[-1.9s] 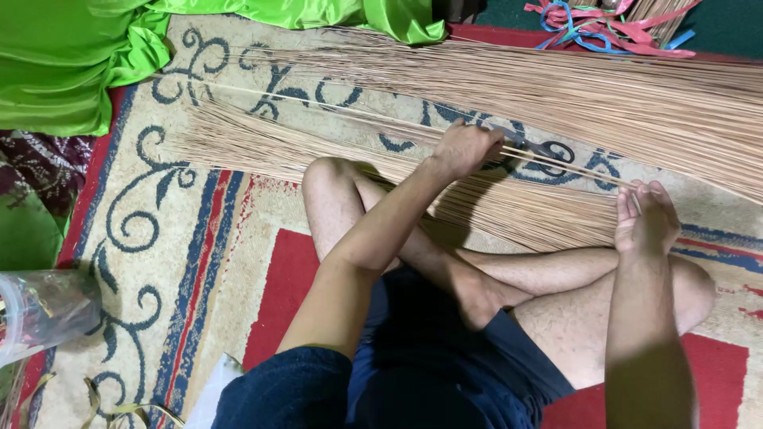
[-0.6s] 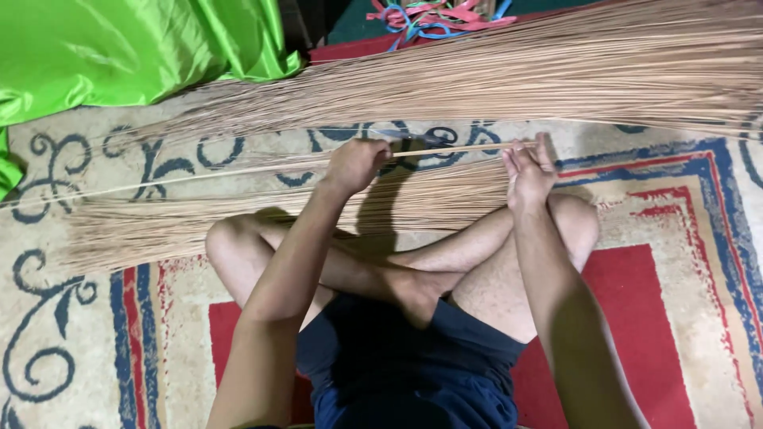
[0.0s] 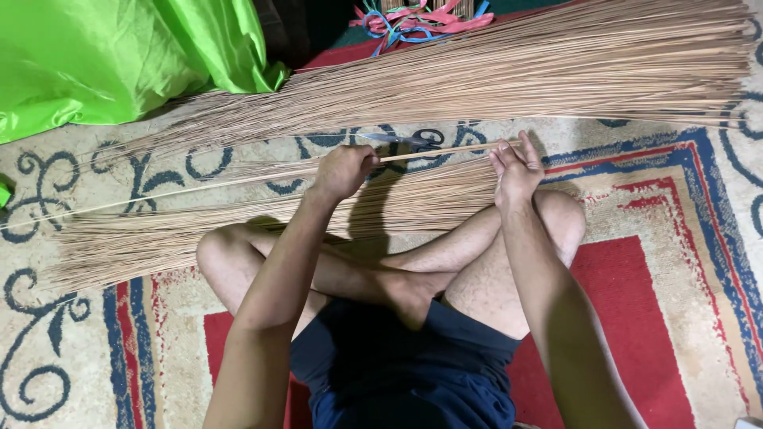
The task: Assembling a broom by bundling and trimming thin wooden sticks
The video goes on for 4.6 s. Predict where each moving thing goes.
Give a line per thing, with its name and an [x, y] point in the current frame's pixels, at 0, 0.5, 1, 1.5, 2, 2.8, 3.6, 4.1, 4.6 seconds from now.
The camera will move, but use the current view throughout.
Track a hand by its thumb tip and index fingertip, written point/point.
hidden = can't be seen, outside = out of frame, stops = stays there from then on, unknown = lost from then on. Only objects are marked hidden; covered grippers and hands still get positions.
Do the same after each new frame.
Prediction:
few thin wooden sticks: [268, 176] [245, 180] [319, 178] [351, 177] [394, 171] [450, 167] [546, 174] [538, 167] [523, 169]
left hand: [373, 162]/[372, 164] [397, 173]/[397, 175] [365, 175]/[370, 174] [351, 184]/[354, 181] [361, 184]/[360, 181] [351, 192]/[350, 186] [371, 201]/[367, 198] [348, 177]/[350, 167] [350, 180]/[350, 168]
right hand: [502, 143]/[524, 131] [410, 181]/[407, 173] [421, 173]/[423, 176] [433, 171]/[433, 171] [432, 173]/[434, 173] [452, 175]/[456, 178] [384, 178]/[384, 183] [380, 185]/[377, 195] [429, 149]/[432, 136]

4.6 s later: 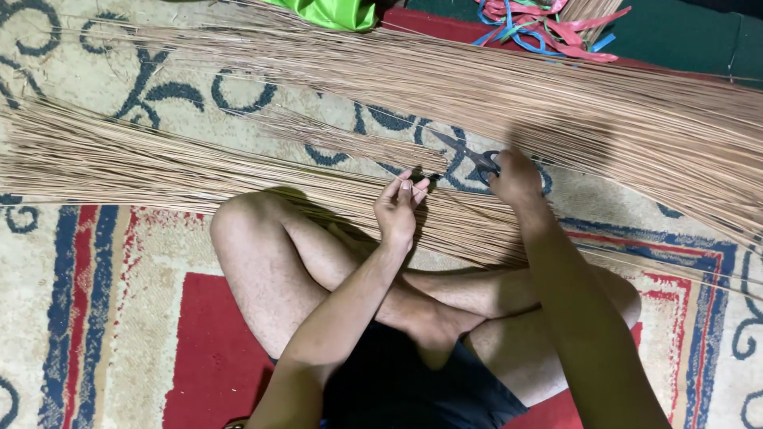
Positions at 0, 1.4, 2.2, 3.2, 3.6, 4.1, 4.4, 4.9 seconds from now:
black-handled scissors: [479, 160] [454, 156] [447, 159] [437, 169] [434, 167] [469, 151] [462, 155] [462, 155]
few thin wooden sticks: [608, 256] [482, 224] [473, 222] [485, 229] [487, 233] [503, 235] [603, 255] [560, 236]
left hand: [405, 184]/[409, 170] [415, 177]/[414, 167] [411, 181]/[410, 172] [419, 184]/[417, 177] [416, 185]/[413, 180] [412, 183]/[411, 176] [400, 177]/[397, 171] [309, 134]/[303, 129]
right hand: [489, 174]/[497, 161] [466, 179]/[485, 163] [460, 180]/[476, 162] [444, 189]/[468, 172] [450, 178]/[464, 170] [489, 172]/[490, 154] [456, 188]/[454, 187] [490, 212]/[487, 213]

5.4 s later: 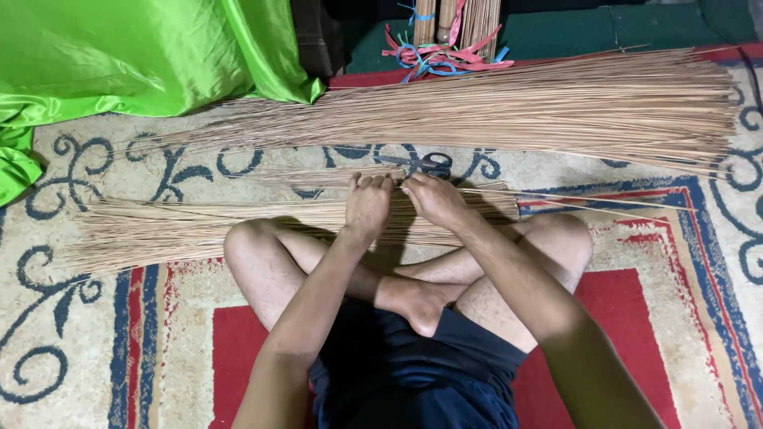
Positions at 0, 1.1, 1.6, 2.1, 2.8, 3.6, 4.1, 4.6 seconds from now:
few thin wooden sticks: [477, 191] [394, 196] [296, 190] [306, 205] hidden hidden hidden hidden
left hand: [386, 193]/[390, 186] [372, 202]/[377, 200] [331, 195]/[327, 192] [362, 213]/[367, 209] [371, 217]/[364, 207] [333, 202]/[319, 192] [325, 199]/[315, 186] [325, 203]/[315, 195]
right hand: [405, 192]/[406, 191] [424, 202]/[423, 200] [460, 199]/[457, 196] [474, 211]/[473, 204] [436, 230]/[441, 195] [421, 251]/[422, 190] stops

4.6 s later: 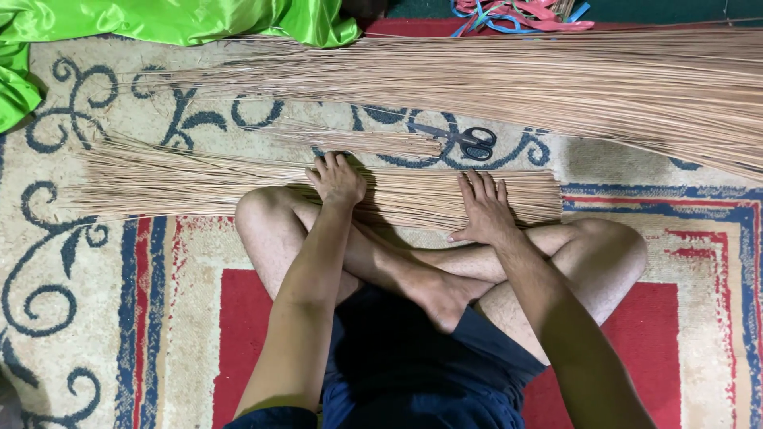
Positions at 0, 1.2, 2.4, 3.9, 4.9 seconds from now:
few thin wooden sticks: hidden hidden [437, 178] [424, 183] [321, 166]
left hand: [353, 176]/[342, 165] [380, 114]/[384, 111] [407, 192]/[415, 182] [423, 190]/[430, 179] [388, 171]/[385, 173]
right hand: [450, 243]/[461, 177] [446, 191]/[459, 162] [457, 189]/[457, 185] [466, 192]/[470, 191] [506, 185]/[506, 180]

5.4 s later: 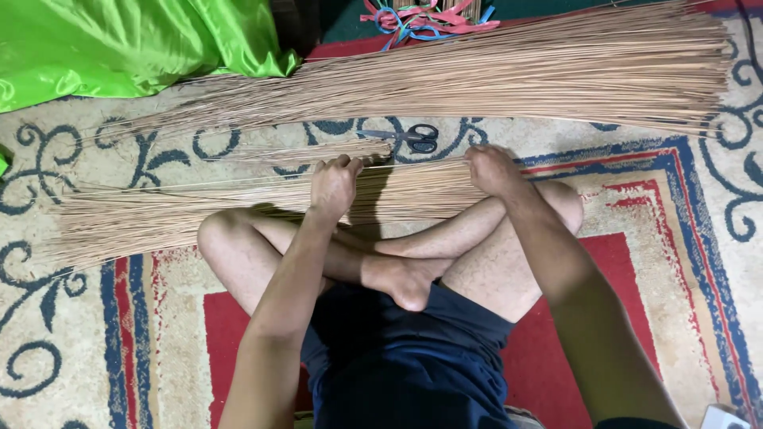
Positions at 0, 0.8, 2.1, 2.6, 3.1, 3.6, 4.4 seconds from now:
few thin wooden sticks: [280, 178] [282, 186] [285, 184] [289, 188] [285, 189] [276, 199] [268, 203]
right hand: [469, 162]/[465, 162] [466, 177]/[464, 177] [470, 168]/[467, 158] [514, 114]/[478, 144] [535, 113]/[476, 128] [478, 137]/[495, 120] [479, 132]/[500, 124]

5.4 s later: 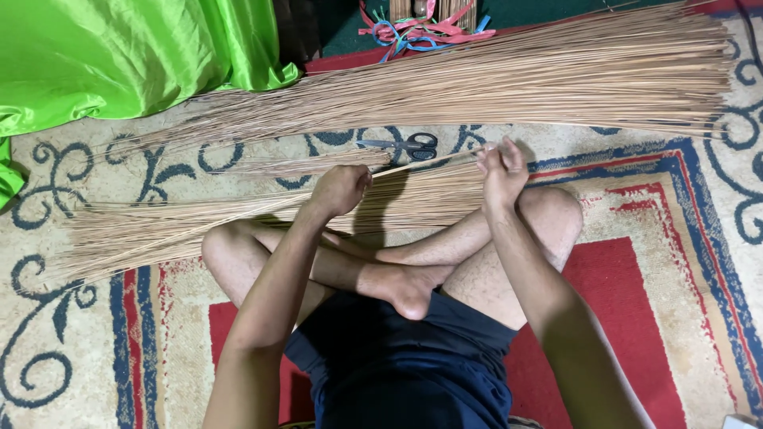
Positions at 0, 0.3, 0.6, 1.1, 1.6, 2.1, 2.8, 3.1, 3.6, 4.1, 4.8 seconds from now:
few thin wooden sticks: [280, 205] [279, 199] [283, 193] [319, 188] [342, 185] [393, 181] [422, 178] [428, 179] [499, 174] [507, 178] [519, 185]
left hand: [367, 181]/[365, 185] [375, 187]/[380, 190] [382, 192]/[392, 188] [360, 190]/[367, 189] [349, 192]/[356, 188] [366, 195]/[374, 192] [358, 194]/[363, 193] [363, 196]/[367, 196] [355, 193]/[363, 188] [349, 197]/[353, 193] [343, 194]/[348, 195]
right hand: [491, 146]/[505, 136] [426, 164]/[421, 149] [405, 186]/[407, 187] [438, 183]/[433, 181] [435, 182]/[433, 182] [417, 186]/[417, 186] [434, 185]/[432, 184] [426, 189]/[423, 186] [442, 184]/[444, 186] [446, 187]/[443, 191] [373, 191]/[372, 196]

